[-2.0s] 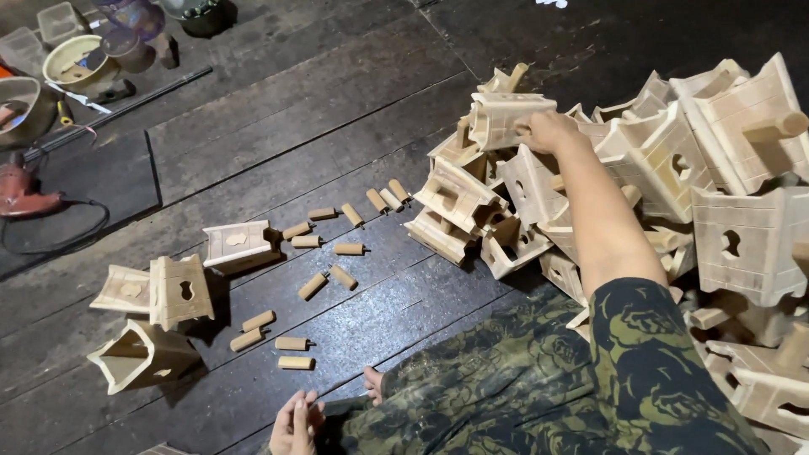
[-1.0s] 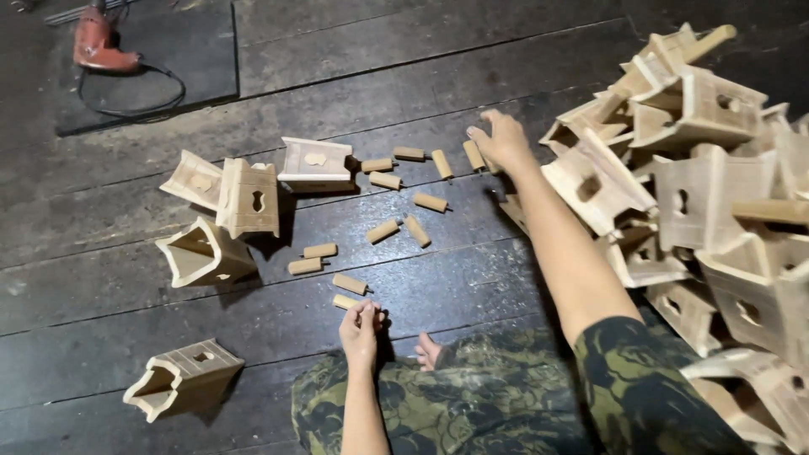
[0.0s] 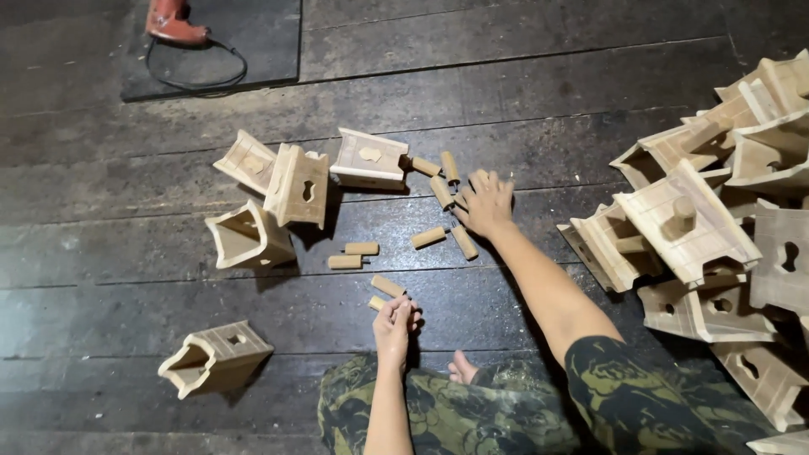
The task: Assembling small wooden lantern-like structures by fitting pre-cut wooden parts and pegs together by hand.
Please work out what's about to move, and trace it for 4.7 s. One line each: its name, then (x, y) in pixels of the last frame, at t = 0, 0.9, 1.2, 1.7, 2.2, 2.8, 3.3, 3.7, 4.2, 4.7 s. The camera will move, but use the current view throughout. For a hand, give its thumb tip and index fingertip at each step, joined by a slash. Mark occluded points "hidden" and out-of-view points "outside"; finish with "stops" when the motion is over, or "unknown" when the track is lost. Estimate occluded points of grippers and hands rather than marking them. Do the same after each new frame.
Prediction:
wooden lantern body with cut-outs: (298, 186) (296, 186) (334, 218) (414, 320) (429, 329) (438, 334) stops
wooden peg with screw: hidden (460, 271) (469, 272) (519, 313) (508, 337) (503, 346) (481, 357) (473, 365) stops
left hand: (407, 302)/(407, 298) (266, 200)/(284, 199) (317, 241)/(311, 230) (405, 352)/(382, 323) (394, 316)/(392, 312) (409, 345)/(417, 347) (428, 347)/(425, 345) (434, 356)/(430, 346) (439, 357)/(435, 364) (446, 357)/(439, 363)
right hand: (457, 208)/(467, 196) (459, 273)/(463, 263) (467, 273)/(471, 265) (518, 309)/(524, 305) (506, 338)/(515, 325) (499, 350)/(508, 333) (476, 360)/(476, 343) (473, 368)/(466, 354) (463, 371)/(465, 359) (464, 360)/(468, 366)

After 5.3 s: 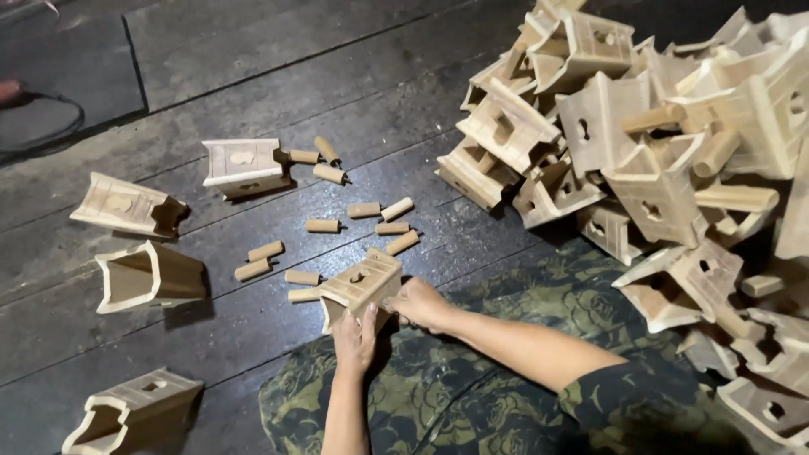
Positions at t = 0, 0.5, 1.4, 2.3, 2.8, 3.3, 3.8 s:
wooden lantern body with cut-outs: (362, 289) (363, 291) (360, 287) (365, 284) (364, 271) (366, 271) (355, 269)
left hand: (375, 306)/(370, 319) (372, 305)/(370, 304) (376, 302)/(373, 295) (373, 297)/(375, 289) (375, 276)/(374, 284) (376, 277)/(371, 284) (371, 268)/(364, 281)
right hand: (388, 306)/(398, 319) (409, 307)/(393, 288) (394, 292)/(405, 314) (407, 308)/(393, 288) (414, 296)/(403, 271) (415, 293)/(412, 280) (405, 294)/(410, 278)

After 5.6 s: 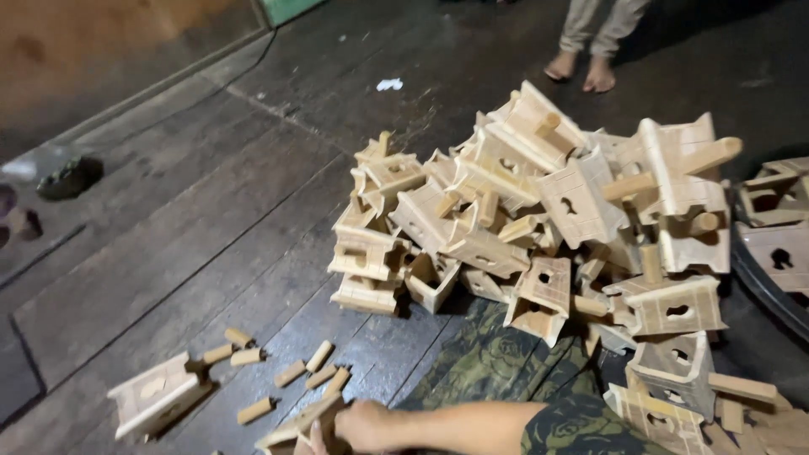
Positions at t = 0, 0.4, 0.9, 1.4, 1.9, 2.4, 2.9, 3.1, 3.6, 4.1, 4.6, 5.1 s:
wooden lantern body with cut-outs: (303, 427) (296, 438) (298, 441) (290, 453) outside outside outside (293, 451) (291, 454) (290, 446) stops
left hand: (317, 426)/(318, 407) (309, 428)/(312, 437) (310, 426)/(315, 449) (300, 441)/outside (304, 449)/outside (302, 448)/outside (307, 443)/outside (305, 444)/outside (305, 448)/outside (311, 443)/outside (311, 442)/outside (310, 432)/outside
right hand: (339, 427)/(341, 424) (338, 426)/(332, 417) (342, 432)/(327, 415) (334, 450)/(330, 431) (337, 454)/(322, 439) (335, 450)/(323, 435) (336, 446)/(323, 438) (332, 435)/(344, 439) (329, 448)/(347, 451) (332, 439)/(347, 448) stops

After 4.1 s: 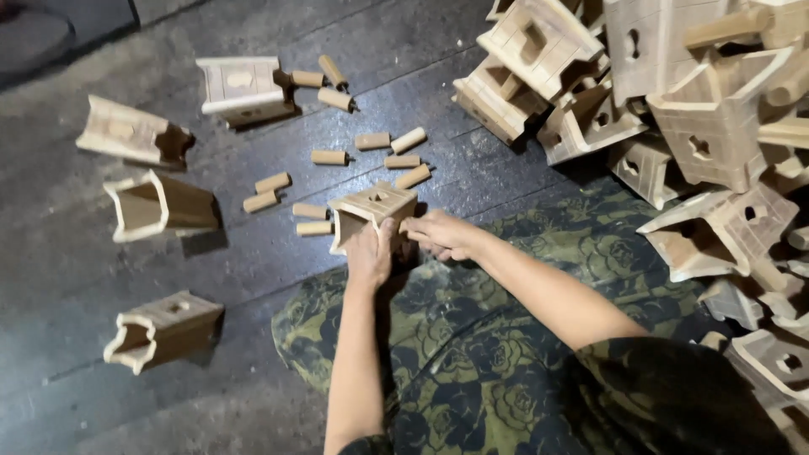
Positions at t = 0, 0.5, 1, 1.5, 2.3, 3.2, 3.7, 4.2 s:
right hand: (409, 230)/(417, 243) (410, 230)/(418, 242) (411, 227)/(421, 240) (415, 228)/(422, 245) (413, 240)/(414, 216) (415, 231)/(418, 219) (408, 233)/(425, 236) (414, 243)/(425, 224)

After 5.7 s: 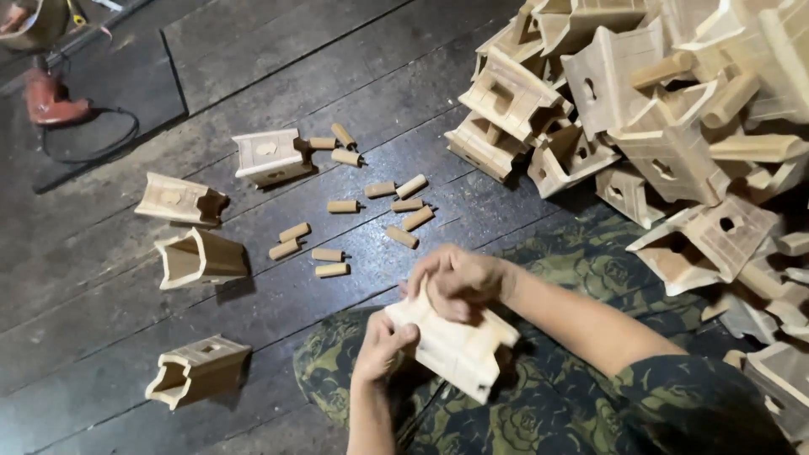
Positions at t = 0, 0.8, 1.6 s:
wooden lantern body with cut-outs: (453, 339) (437, 296) (435, 303)
wooden peg with screw: (453, 298) (441, 267) (434, 271)
left hand: (412, 330)/(418, 325) (426, 310)/(421, 316) (435, 318)/(419, 313)
right hand: (437, 290)/(418, 295) (420, 233)/(417, 229) (416, 233)/(407, 243)

